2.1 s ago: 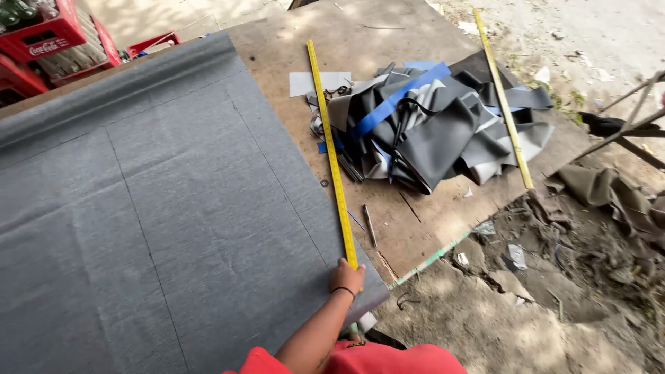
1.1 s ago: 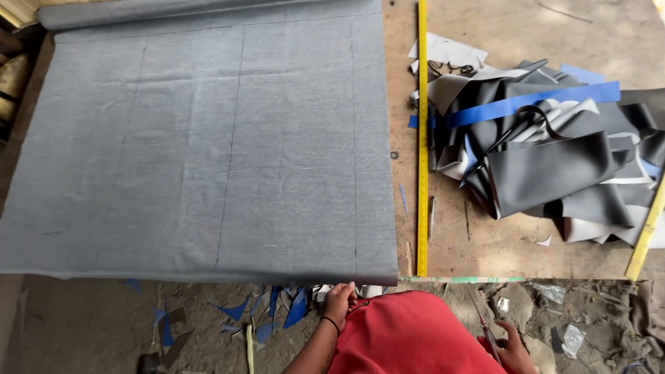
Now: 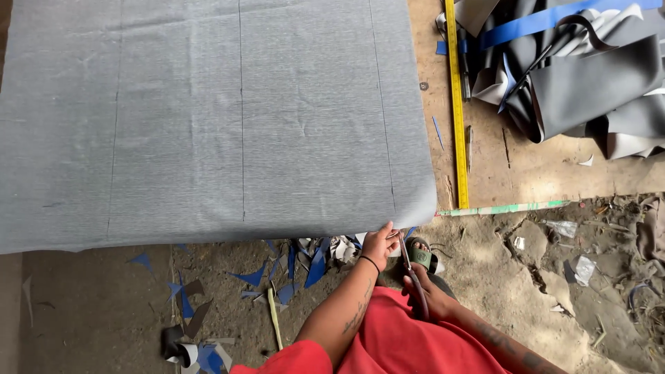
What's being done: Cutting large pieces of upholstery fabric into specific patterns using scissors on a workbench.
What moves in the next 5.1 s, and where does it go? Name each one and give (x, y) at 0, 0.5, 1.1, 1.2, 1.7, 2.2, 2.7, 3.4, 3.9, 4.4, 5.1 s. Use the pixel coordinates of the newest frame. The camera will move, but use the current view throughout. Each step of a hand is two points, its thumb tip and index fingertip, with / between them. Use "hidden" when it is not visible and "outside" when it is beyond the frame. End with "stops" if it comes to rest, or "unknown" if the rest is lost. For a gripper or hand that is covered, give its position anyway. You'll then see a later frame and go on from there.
maroon-handled scissors: (412, 274) (404, 262) (403, 254) (404, 252) (403, 255) (404, 253) (402, 245) (398, 210) (390, 166) (384, 118) (385, 101)
large gray upholstery fabric sheet: (223, 109) (229, 120) (223, 127) (223, 124) (227, 116) (227, 112) (229, 128) (231, 122) (236, 104) (233, 85) (236, 56)
left hand: (392, 221)/(395, 227) (397, 224)/(400, 232) (398, 225)/(401, 234) (398, 225)/(400, 233) (396, 224)/(396, 231) (398, 225)/(399, 233) (398, 227)/(394, 235) (394, 235)/(399, 239) (393, 233)/(400, 237) (387, 227)/(392, 237) (396, 173)/(393, 163)
right hand: (407, 278)/(403, 270) (396, 260)/(398, 254) (397, 253)/(398, 252) (399, 254)/(399, 253) (398, 256)/(398, 255) (398, 255)/(398, 253) (396, 242)/(398, 241) (391, 208)/(396, 209) (379, 164)/(385, 169) (377, 111)/(381, 121) (379, 94)/(380, 109)

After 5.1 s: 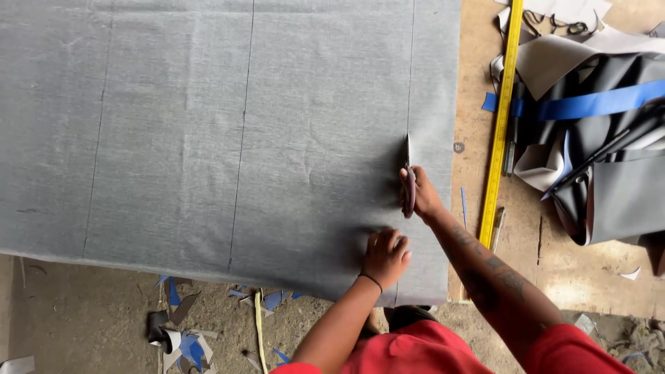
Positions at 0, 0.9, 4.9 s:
maroon-handled scissors: (409, 173) (408, 130) (475, 228)
large gray upholstery fabric sheet: (231, 130) (231, 100) (242, 114)
right hand: (404, 168)/(402, 178) (401, 124)/(402, 132) (474, 233)/(469, 226)

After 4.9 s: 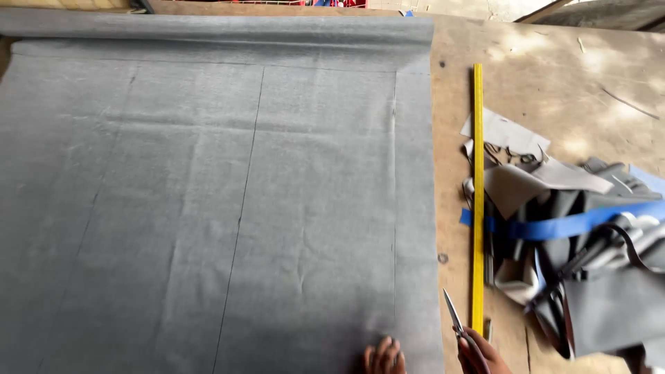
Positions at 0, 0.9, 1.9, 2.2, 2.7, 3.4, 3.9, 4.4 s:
maroon-handled scissors: (461, 332) outside outside outside outside outside outside (199, 355)
large gray upholstery fabric sheet: (229, 197) (229, 197) (234, 238) (234, 239) (226, 242) (220, 240) (231, 232) (230, 236)
left hand: (402, 366)/(402, 356) outside outside outside outside outside outside outside
right hand: (461, 338)/(455, 329) outside outside outside outside outside outside (181, 354)/(205, 351)

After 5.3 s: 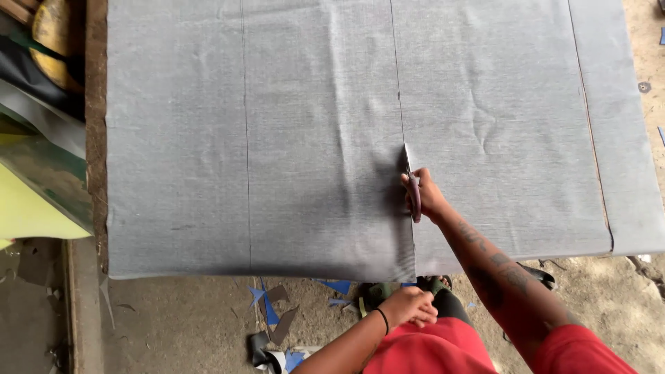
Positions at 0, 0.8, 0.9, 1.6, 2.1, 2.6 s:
maroon-handled scissors: (412, 180) (410, 174) (410, 171) (407, 147) (407, 133) (406, 111)
left hand: (428, 293)/(423, 301) (410, 247)/(417, 231) stops
right hand: (401, 174)/(411, 181) (403, 176)/(410, 179) (404, 173)/(410, 176) (400, 145)/(406, 151) (400, 131)/(405, 137) (399, 109)/(406, 116)

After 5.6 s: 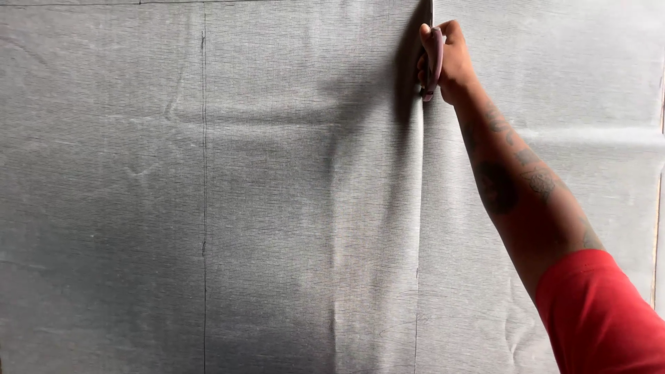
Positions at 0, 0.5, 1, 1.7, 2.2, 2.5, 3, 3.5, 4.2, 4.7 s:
maroon-handled scissors: (431, 36) (439, 47) outside outside outside outside outside outside outside outside
large gray upholstery fabric sheet: (348, 208) (348, 208) (348, 208) (348, 208) (364, 264) (356, 279) (354, 281) (355, 273) (351, 270) (358, 254)
right hand: (423, 23)/(434, 38) (432, 41)/(439, 57) outside/(527, 372) outside outside outside outside outside outside outside

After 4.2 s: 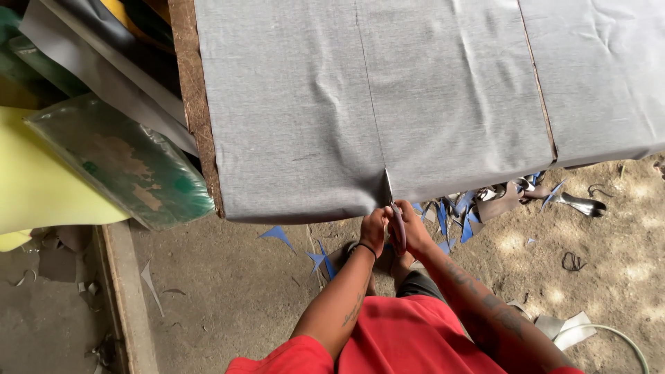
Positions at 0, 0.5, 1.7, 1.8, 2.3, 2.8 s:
maroon-handled scissors: (393, 206) (387, 174) (371, 89) (371, 89) (370, 86) (365, 53)
large gray upholstery fabric sheet: (442, 88) (441, 81) (435, 53) (434, 45) stops
left hand: (384, 210)/(388, 219) (383, 211)/(391, 218) (390, 235)/(391, 236) (388, 226)/(389, 228) (386, 146)/(388, 136) (386, 148)/(388, 137)
right hand: (386, 206)/(389, 207) (377, 174)/(382, 176) (362, 81)/(368, 94) (362, 81)/(367, 94) (363, 84)/(367, 92) (358, 48)/(361, 60)

